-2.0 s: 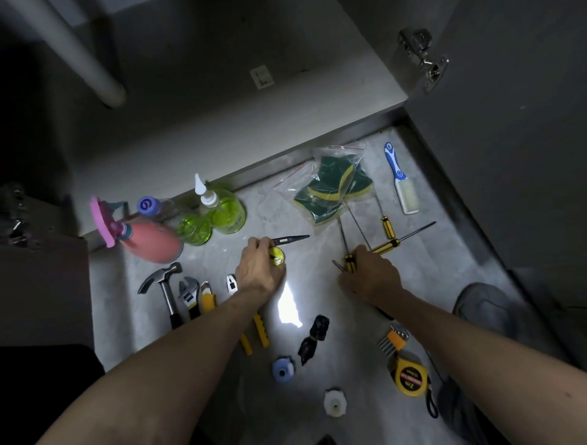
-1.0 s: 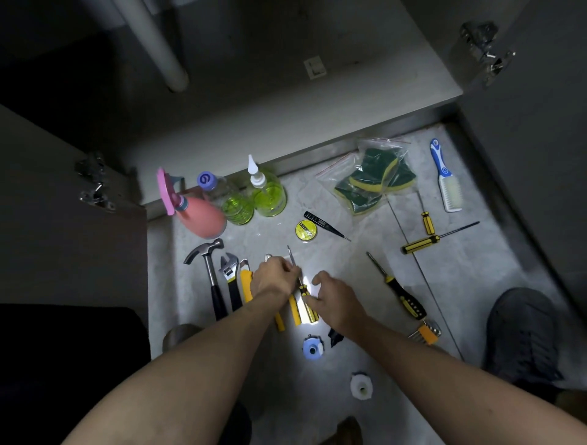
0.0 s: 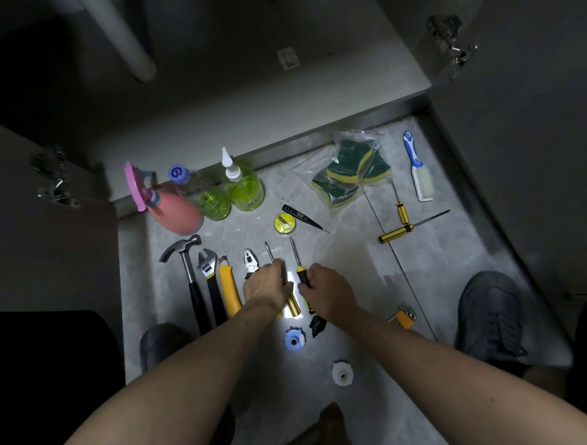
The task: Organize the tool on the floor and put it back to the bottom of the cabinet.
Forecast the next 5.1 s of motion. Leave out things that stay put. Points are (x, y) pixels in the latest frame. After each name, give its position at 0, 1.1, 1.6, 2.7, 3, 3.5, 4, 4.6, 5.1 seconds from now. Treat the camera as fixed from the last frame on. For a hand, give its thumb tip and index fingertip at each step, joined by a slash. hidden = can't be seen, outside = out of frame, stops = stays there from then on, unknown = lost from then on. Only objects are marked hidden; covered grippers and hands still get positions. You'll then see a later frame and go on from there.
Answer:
medium yellow-handled screwdriver: (289, 295) (279, 271) stops
long yellow-handled screwdriver: (413, 227) (413, 227) (412, 224) (416, 258) (354, 251) (310, 276) (315, 274) stops
small yellow-handled screwdriver: (400, 205) (400, 205) (400, 205) (386, 232) (311, 258) (291, 307) (335, 272) stops
black plastic clip piece: (317, 324) (317, 324) (317, 324) (317, 324) (317, 324) (317, 324) (355, 343) (353, 337) (396, 264)
left hand: (291, 278)/(283, 273) (286, 275)/(273, 268) (308, 229)/(311, 219) (390, 234)/(383, 232) (309, 260)/(304, 262) (286, 289)/(281, 291) (339, 268)/(332, 272) (340, 274)/(327, 272) (320, 278)/(313, 287)
right hand: (301, 283)/(312, 286) (293, 275)/(306, 280) (396, 224)/(399, 240) (401, 277)/(406, 291) (349, 278)/(369, 287) (308, 295)/(326, 303) (373, 328)/(376, 329) (363, 340)/(366, 334) (398, 275)/(402, 278)

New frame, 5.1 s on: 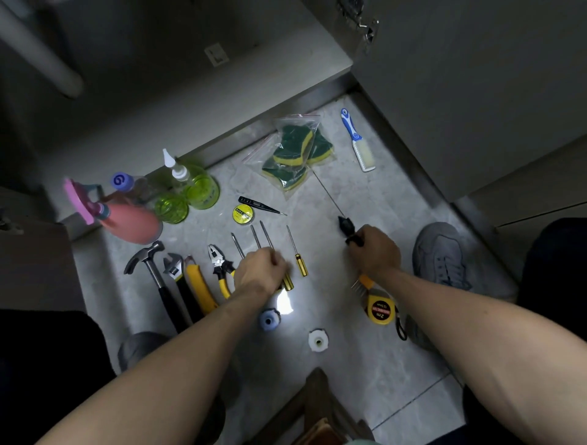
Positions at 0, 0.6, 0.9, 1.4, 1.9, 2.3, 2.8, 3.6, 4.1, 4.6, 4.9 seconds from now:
yellow electrical tape roll: (243, 214) (243, 214) (243, 214) (243, 214) (243, 214) (243, 214) (243, 212) (264, 208) (314, 229) (310, 225) (310, 225)
black plastic clip piece: (351, 233) (368, 222) stops
blue round plastic fitting: (270, 319) (276, 323) (280, 324) (279, 333) (285, 331) stops
white round plastic fitting: (318, 340) (318, 340) (318, 343) (302, 315) (308, 317) stops
yellow tape measure: (381, 308) (381, 308) (381, 308) (381, 308) (368, 303) (359, 299) (319, 262) stops
hex key set in orange holder: (363, 283) (363, 283) (363, 283) (363, 283) (363, 283) (363, 283) (363, 283) (362, 277) (359, 249) (335, 231) (343, 226)
left hand: (282, 258)/(276, 267) (280, 324)/(280, 301) (281, 320)/(282, 309) (287, 342)/(283, 331) (300, 303)/(288, 298) (307, 283)/(302, 287) (248, 215)/(237, 206) (279, 213)/(262, 201) (319, 237)/(313, 216) (277, 215)/(280, 199) (255, 216)/(261, 206)
right hand: (354, 242)/(358, 244) (319, 298)/(323, 286) (328, 347)/(308, 327) (295, 327)/(303, 306) (347, 300)/(357, 282) (362, 305)/(362, 280) (325, 272)/(316, 253) (361, 281)/(362, 270) (361, 252)/(357, 250) (340, 240)/(333, 230) (350, 231)/(344, 223)

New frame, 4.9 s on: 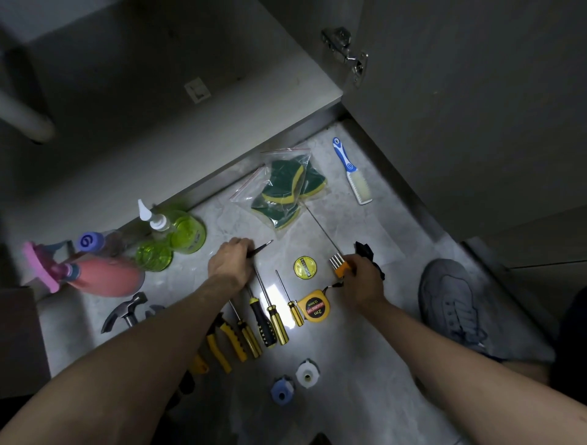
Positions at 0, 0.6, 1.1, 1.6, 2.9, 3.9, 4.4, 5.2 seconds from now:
black plastic clip piece: (369, 258) (369, 258) (369, 258) (369, 258) hidden (377, 236) stops
hex key set in orange holder: (341, 266) (376, 266) (341, 261) (336, 260) stops
black voltage tester pen: (255, 250) (334, 274) stops
pink spray bottle: (103, 275) (103, 275) (103, 275) (103, 275) (103, 275) (114, 274) (124, 261) (126, 243)
clear bottle with blue cap: (130, 250) (130, 250) (130, 250) (130, 250) (149, 263) (155, 259) (213, 227) (214, 226)
left hand: (245, 260)/(252, 248) (333, 269)/(329, 279) (312, 270)/(309, 280) (269, 292)/(269, 306) (114, 234)/(118, 230) (57, 254)/(65, 262) (72, 225)/(78, 228) (96, 208)/(94, 222)
right hand: (350, 272)/(343, 262) (384, 263)/(381, 267) (354, 258)/(348, 260) (374, 270)/(376, 262) (180, 215)/(172, 212) (114, 257)/(105, 235) (184, 224)/(172, 208) (134, 216)/(129, 198)

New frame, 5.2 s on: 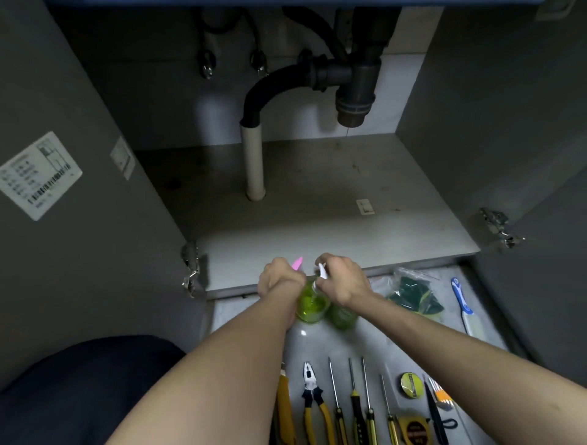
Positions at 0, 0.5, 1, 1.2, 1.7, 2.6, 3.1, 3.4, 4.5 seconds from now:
pink spray bottle: (293, 294) (308, 275) (347, 234) (351, 238) (354, 239) (410, 188) (429, 185) (428, 174) (428, 174)
green soap bottle with white pump: (313, 302) (354, 265) (433, 232) (410, 237) (389, 238) (443, 219) (448, 212) (449, 213) (469, 208)
clear bottle with blue cap: (343, 314) (343, 314) (343, 314) (343, 314) (343, 314) (343, 314) (343, 314) (343, 314) (457, 238)
left hand: (299, 263)/(285, 270) (321, 237)/(307, 236) (345, 221)/(342, 215) (355, 213)/(350, 209) (367, 237)/(354, 220) (425, 196)/(412, 178) (434, 199)/(427, 181) (407, 212)/(405, 196) (404, 240)/(393, 245)
right hand: (320, 279)/(317, 265) (395, 225)/(392, 214) (450, 198)/(465, 191) (423, 203)/(436, 198) (391, 233)/(403, 205) (431, 220)/(463, 211) (433, 212)/(465, 213) (432, 220)/(464, 222) (441, 248)/(463, 243)

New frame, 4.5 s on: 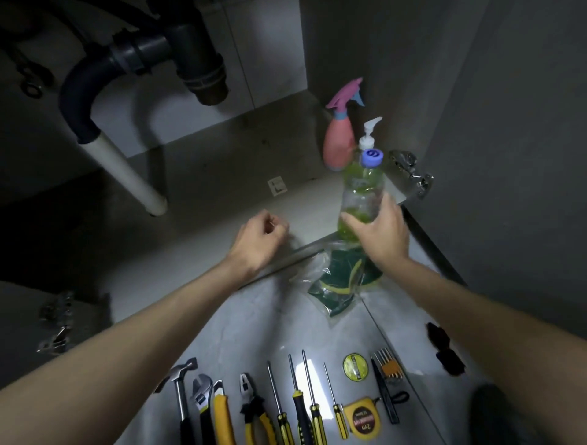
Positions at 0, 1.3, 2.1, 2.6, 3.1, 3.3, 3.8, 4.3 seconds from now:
clear bottle with blue cap: (361, 197) (379, 163) stops
green and yellow sponge in plastic bag: (343, 269) (343, 269) (343, 269) (343, 269) (339, 267) (321, 267) (305, 202) (297, 161)
green and yellow sponge in plastic bag: (371, 272) (371, 272) (371, 272) (369, 274) (364, 264) (357, 262) (372, 232) (333, 204)
left hand: (287, 223)/(282, 231) (359, 132)/(359, 126) (250, 368)/(253, 376) (311, 305)/(302, 292) (342, 283)/(328, 266) (327, 281)/(312, 265) (312, 210)/(295, 194) (311, 169)/(297, 164)
right hand: (341, 216)/(369, 202) (360, 181)/(387, 180) (349, 357)/(351, 366) (384, 287)/(376, 270) (367, 270)/(372, 262) (350, 279)/(371, 260) (372, 250)/(382, 232) (341, 226)/(340, 208)

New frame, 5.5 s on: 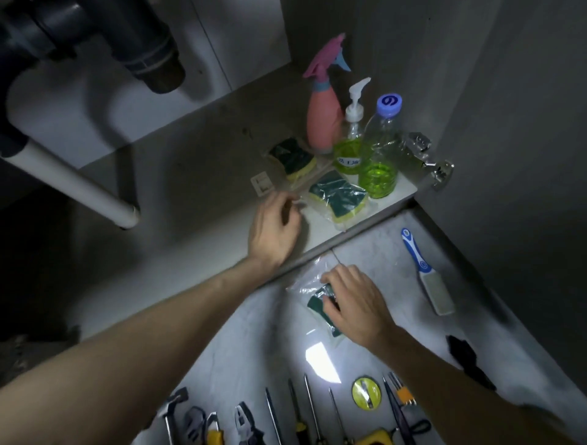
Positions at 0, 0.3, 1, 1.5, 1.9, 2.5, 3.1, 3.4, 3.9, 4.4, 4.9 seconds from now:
green and yellow sponge in plastic bag: (327, 306) (325, 302) (269, 311) (281, 193) (300, 179) (314, 182) stops
claw hammer with black handle: (172, 429) (172, 436) outside (150, 369) (179, 270) (101, 285) (96, 285) (84, 293) (86, 297) stops
yellow-handled pliers: (249, 433) (249, 433) (249, 433) (249, 433) (249, 433) (249, 433) (249, 433) (252, 444) (260, 442) (300, 444) outside
adjustable wrench with black handle: (194, 428) (194, 428) (194, 428) (194, 428) (194, 428) (194, 428) (194, 428) (194, 428) (194, 428) outside outside
left hand: (293, 209)/(297, 203) (267, 287)/(271, 283) outside (157, 390)/(161, 411) (180, 287)/(183, 297) (105, 298)/(107, 310) (98, 293)/(94, 302) (99, 313)/(80, 311) (133, 386)/(135, 376) outside outside
right hand: (327, 298)/(327, 284) (329, 332)/(326, 297) (271, 335)/(264, 308) (286, 217)/(286, 191) (299, 200)/(307, 179) (246, 381)/(242, 379) outside outside/(244, 436) outside outside outside

